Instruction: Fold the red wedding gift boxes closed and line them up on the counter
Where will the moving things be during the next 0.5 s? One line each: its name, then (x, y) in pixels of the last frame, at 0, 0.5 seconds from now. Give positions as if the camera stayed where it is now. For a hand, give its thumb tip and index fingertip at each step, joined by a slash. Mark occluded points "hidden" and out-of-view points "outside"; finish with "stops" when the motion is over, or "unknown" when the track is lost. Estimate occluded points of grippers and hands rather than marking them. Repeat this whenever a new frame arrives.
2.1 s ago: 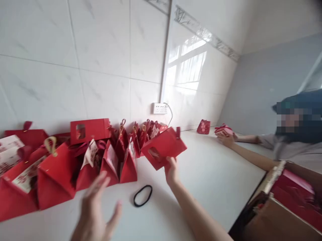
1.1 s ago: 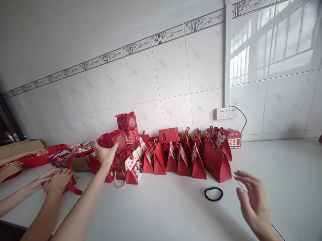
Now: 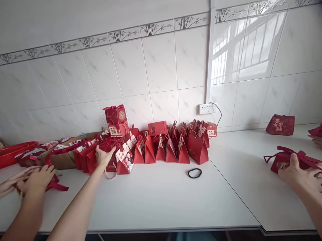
hexagonal red box with bow and cord: (292, 164) (282, 165)
red box with ribbon bow: (109, 146) (172, 160)
left hand: (116, 146)/(98, 145) (177, 175)/(157, 158)
right hand: (276, 161)/(281, 155) (176, 190)/(182, 153)

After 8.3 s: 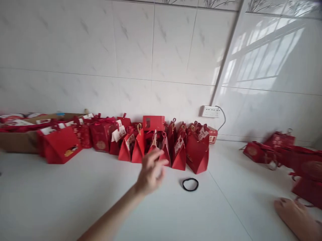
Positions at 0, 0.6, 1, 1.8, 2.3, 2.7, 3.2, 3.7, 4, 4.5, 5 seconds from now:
red gift bag with window and ribbon loop: (197, 153) (197, 153) (197, 153) (197, 153) (197, 153) (201, 150) (175, 181) (182, 197) (182, 209) (180, 180) (177, 183)
hexagonal red box with gold emblem and pink bow: (103, 137) (102, 130) (102, 123) (295, 184) (293, 186) stops

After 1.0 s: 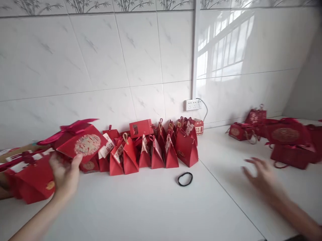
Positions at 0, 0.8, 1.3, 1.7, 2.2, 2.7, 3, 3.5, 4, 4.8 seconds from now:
red gift bag with window and ribbon loop: (187, 148) (187, 148) (187, 148) (189, 144) (167, 183) (175, 197) (175, 210) (171, 181) (169, 185) (168, 198)
hexagonal red box with gold emblem and pink bow: (81, 144) (272, 154) stops
left hand: (85, 151)/(64, 148) (162, 205)/(166, 201) (166, 188)/(169, 183) (165, 180)/(166, 176) (155, 176)/(152, 164) (153, 172)/(149, 169) (152, 172)/(153, 169) (143, 166)/(153, 162) (159, 174)/(153, 167) (162, 188)/(173, 176)
right hand: (241, 167)/(242, 164) (257, 155)/(288, 151) (205, 152)/(211, 141) (192, 149)/(198, 145) (178, 181)/(172, 169) (181, 184)/(176, 183) (184, 193)/(177, 193) (181, 173)/(175, 167) (180, 180)/(175, 170) (175, 183)/(169, 178)

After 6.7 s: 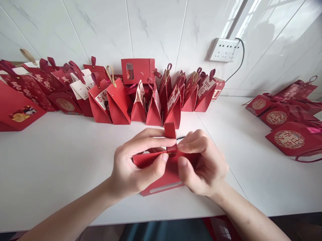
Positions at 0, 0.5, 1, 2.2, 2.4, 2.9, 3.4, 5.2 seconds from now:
red gift bag with window and ribbon loop: (165, 173) (166, 169) (163, 151) (162, 151) (159, 151) (158, 150) (169, 158) (172, 118)
left hand: (168, 153)/(179, 145) (161, 159)/(179, 143) (146, 129)/(151, 118) (152, 130)/(155, 123) (148, 126)/(151, 127) (147, 127)/(149, 130) (156, 143)/(158, 144) (144, 132)/(148, 117)
right hand: (179, 155)/(179, 159) (195, 166)/(193, 136) (176, 145)/(174, 137) (166, 172)/(163, 129) (162, 182)/(158, 138) (160, 176)/(159, 138) (186, 125)/(187, 97) (185, 120)/(176, 121)

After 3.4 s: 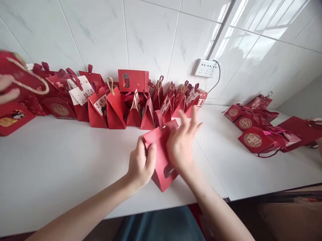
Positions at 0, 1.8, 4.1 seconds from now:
red gift bag with window and ribbon loop: (162, 155) (164, 123) (162, 124)
left hand: (152, 143)/(153, 144) (142, 134)/(143, 122) (156, 147)/(145, 126)
right hand: (175, 128)/(175, 107) (175, 125)/(167, 125) (179, 130)/(164, 127)

